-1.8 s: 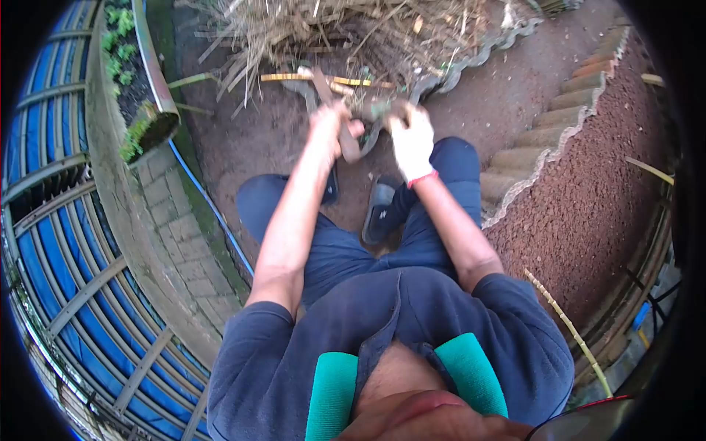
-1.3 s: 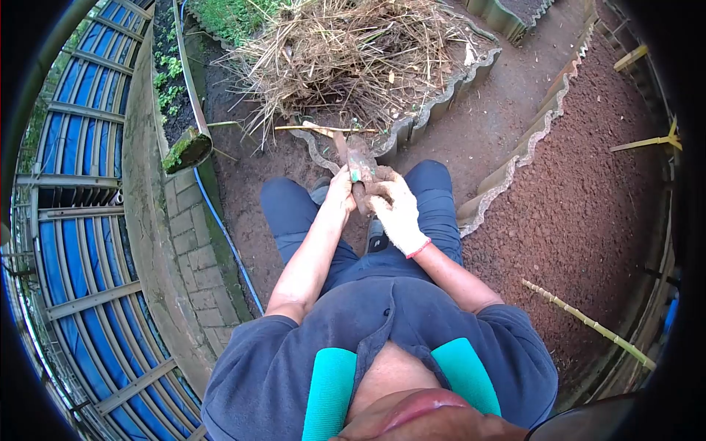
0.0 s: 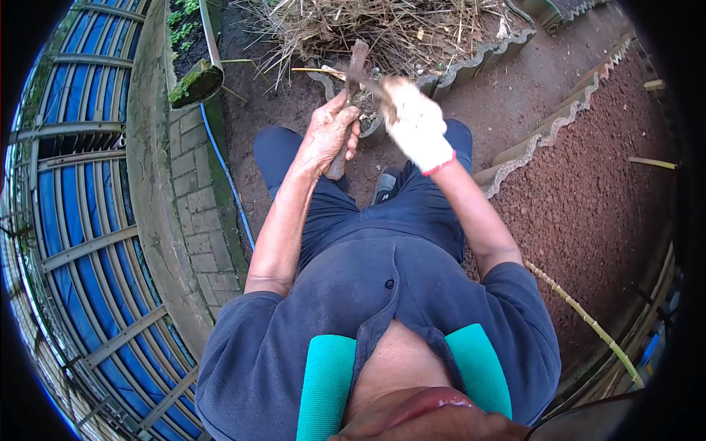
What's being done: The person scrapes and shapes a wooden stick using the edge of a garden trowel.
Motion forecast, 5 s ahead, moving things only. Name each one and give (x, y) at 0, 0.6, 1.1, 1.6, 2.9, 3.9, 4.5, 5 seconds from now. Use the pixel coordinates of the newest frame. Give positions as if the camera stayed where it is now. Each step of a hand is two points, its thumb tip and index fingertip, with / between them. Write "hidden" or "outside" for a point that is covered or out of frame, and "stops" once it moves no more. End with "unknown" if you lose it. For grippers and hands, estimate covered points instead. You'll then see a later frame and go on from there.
metal chisel with stick-like handle: (349, 105) (350, 96) (386, 93) (364, 105) (344, 101) (359, 104) (354, 95) (368, 110)
rusty garden trowel with green paint: (373, 87) (414, 60) (403, 104) (417, 57) (431, 33) (431, 46) (377, 82) (412, 60)
left hand: (356, 109)/(357, 96) (362, 106)/(360, 89) (392, 106)/(389, 100) (369, 119)/(368, 108) (350, 113)/(361, 111) (354, 122)/(355, 121) (363, 107)/(360, 100) (375, 135)/(363, 107)
right hand: (386, 101)/(385, 84) (415, 72)/(418, 60) (419, 121)/(416, 94) (429, 77)/(431, 64) (427, 51)/(435, 32) (431, 66)/(433, 50) (395, 105)/(398, 79) (425, 87)/(429, 64)

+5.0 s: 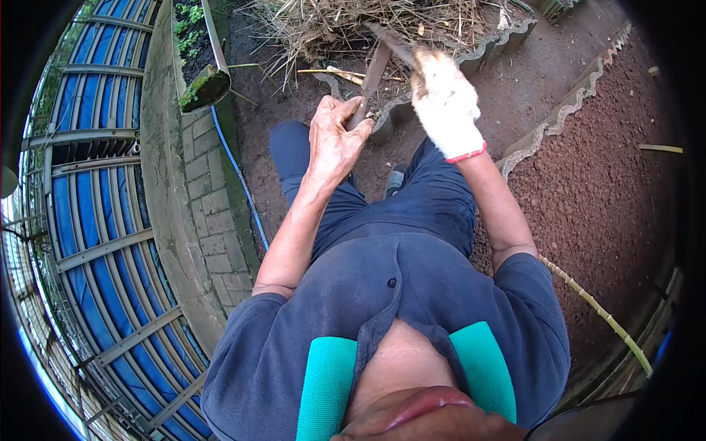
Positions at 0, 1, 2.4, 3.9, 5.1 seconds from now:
metal chisel with stick-like handle: (364, 101) (355, 62) (365, 97) (328, 101) (312, 84)
rusty garden trowel with green paint: (402, 50) (360, 96) (397, 68) (382, 58) (357, 89)
left hand: (371, 126)/(359, 99) (340, 116)/(334, 111) (364, 116)/(359, 96) (323, 93)/(345, 104) (289, 73)/(321, 82)
right hand: (417, 75)/(419, 52) (391, 118)/(382, 80) (409, 68)/(401, 83) (391, 75)/(391, 61) (361, 128)/(362, 87)

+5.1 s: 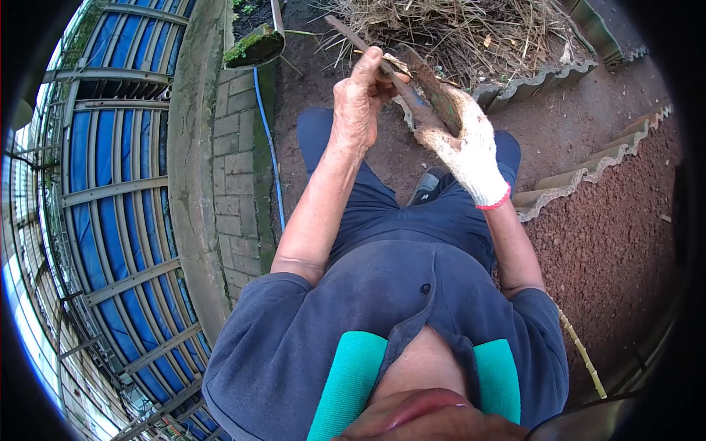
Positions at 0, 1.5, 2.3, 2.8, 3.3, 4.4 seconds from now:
metal chisel with stick-like handle: (388, 72) (416, 118) (423, 122) (422, 136) (414, 130) (413, 88)
rusty garden trowel with green paint: (432, 90) (432, 116) (449, 98) (431, 120) (449, 74) (416, 105)
left hand: (369, 54)/(396, 72) (402, 124)/(411, 123) (423, 143)/(424, 123) (417, 145)/(426, 134) (421, 138)/(429, 136) (407, 112)/(412, 109)
right hand: (427, 131)/(439, 89) (437, 136)/(445, 121) (463, 118)/(466, 103) (455, 135)/(450, 102) (461, 96)/(462, 71) (440, 118)/(437, 95)

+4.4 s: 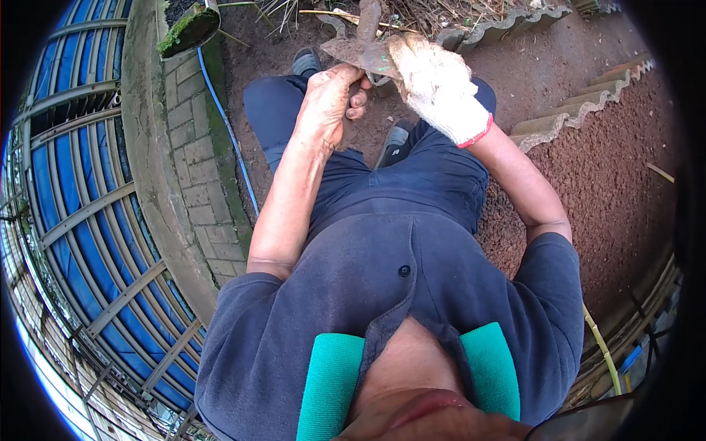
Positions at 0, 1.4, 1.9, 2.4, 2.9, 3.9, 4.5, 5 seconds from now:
metal chisel with stick-like handle: (365, 39) (365, 66) (359, 76) (356, 73) (358, 84) (373, 63) (367, 66) (370, 87)
rusty garden trowel with green paint: (371, 57) (422, 12) (415, 17) (435, 19) (373, 65) (388, 37) (389, 39) (378, 69)
left hand: (361, 67)/(367, 63) (372, 78)/(369, 75) (370, 81)/(371, 79) (361, 77)/(375, 72) (370, 72)/(374, 59) (380, 81)/(384, 81) (374, 79)/(376, 74) (388, 87)/(386, 83)
right hand: (401, 69)/(395, 43) (429, 23)/(434, 16) (418, 30)/(424, 25) (432, 33)/(435, 23) (404, 65)/(401, 46) (411, 53)/(414, 40) (416, 67)/(414, 44) (406, 77)/(405, 58)

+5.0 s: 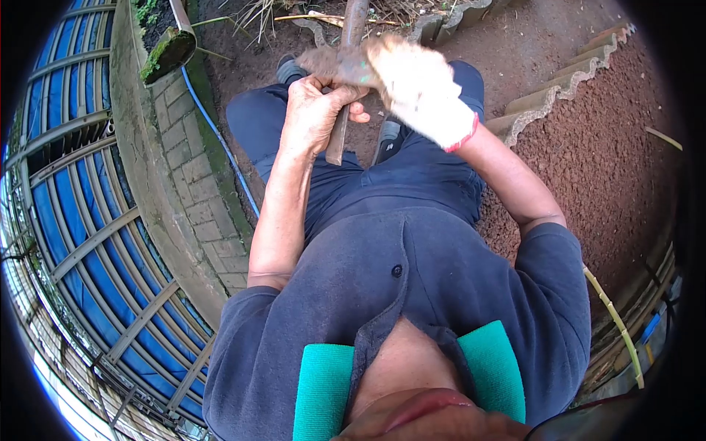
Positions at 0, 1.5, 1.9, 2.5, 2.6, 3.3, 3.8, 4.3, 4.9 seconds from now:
metal chisel with stick-like handle: (345, 86) (344, 80) (344, 77) (339, 90) (330, 84) (339, 87) (340, 93) (365, 103) (345, 84)
rusty garden trowel with green paint: (351, 67) (421, 17) (409, 18) (348, 76) (346, 70) (378, 28) (436, 23) (414, 45) (389, 45)
left hand: (364, 84)/(362, 80) (359, 98)/(356, 84) (353, 88)/(352, 76) (348, 87)/(354, 88) (340, 83)/(344, 85) (346, 98)/(349, 88) (346, 112)/(346, 95) (358, 76)/(387, 79) (338, 57)/(353, 61)
right hand: (381, 70)/(377, 52) (418, 12)/outside (400, 28)/(399, 15) (375, 87)/(367, 64) (372, 80)/(365, 57) (400, 51)/(395, 35) (424, 1)/(421, 8) (403, 16)/(398, 25) (390, 63)/(395, 46)

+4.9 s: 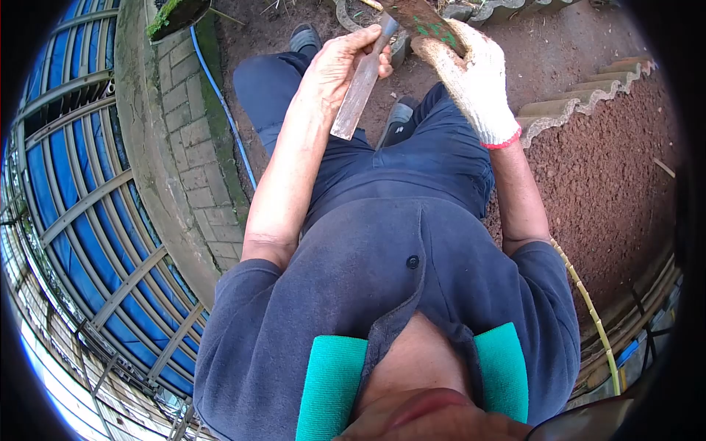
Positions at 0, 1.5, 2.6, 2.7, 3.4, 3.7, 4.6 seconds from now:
metal chisel with stick-like handle: (373, 57) (385, 39) (380, 35) (380, 37) (373, 46) (389, 31) (389, 60)
rusty garden trowel with green paint: (428, 24) (410, 30) (387, 41) (406, 25) (401, 28) (378, 37) (434, 43)
left hand: (370, 28)/(385, 34) (400, 53)/(394, 46) (386, 59)/(389, 40) (388, 56)/(388, 40) (373, 63)/(364, 52) (362, 62)/(362, 50) (402, 62)/(406, 60)
right hand: (426, 42)/(433, 27) (415, 44)/(419, 31) (413, 62)/(410, 38) (420, 46)/(419, 25) (416, 51)/(420, 35) (407, 56)/(412, 45) (443, 50)/(444, 27)

